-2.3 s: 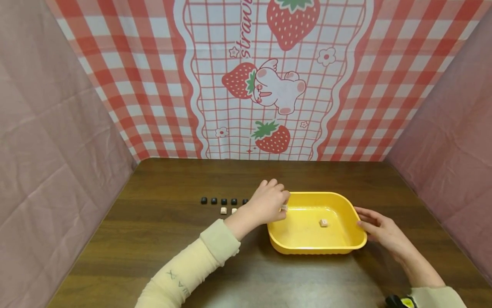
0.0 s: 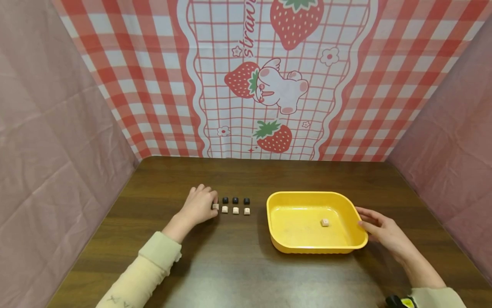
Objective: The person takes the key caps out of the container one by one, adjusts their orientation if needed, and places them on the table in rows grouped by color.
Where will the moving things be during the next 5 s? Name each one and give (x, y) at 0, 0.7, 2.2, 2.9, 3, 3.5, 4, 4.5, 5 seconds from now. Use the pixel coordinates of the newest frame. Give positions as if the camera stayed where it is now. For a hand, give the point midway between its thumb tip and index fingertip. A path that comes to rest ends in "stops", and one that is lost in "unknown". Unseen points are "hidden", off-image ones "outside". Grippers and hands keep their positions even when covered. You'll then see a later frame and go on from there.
left hand: (220, 207) (218, 209) (280, 200) (312, 208) (316, 211) (326, 218) (327, 224) (326, 226) (324, 229)

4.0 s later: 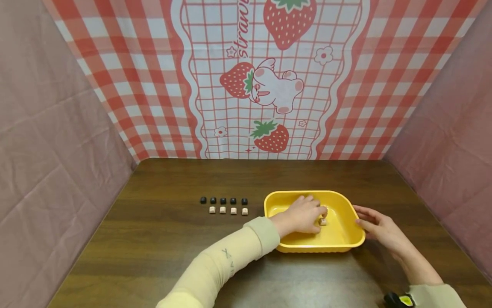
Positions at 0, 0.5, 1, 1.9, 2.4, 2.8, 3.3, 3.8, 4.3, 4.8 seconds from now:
cream key cap: (323, 222) (322, 222) (320, 225) (312, 217) (301, 210) (287, 203) (262, 199) (241, 199) (220, 199) (206, 202)
left hand: (325, 223) (324, 225) (322, 227) (315, 220) (304, 213) (291, 206) (266, 201) (245, 200) (225, 200) (212, 203)

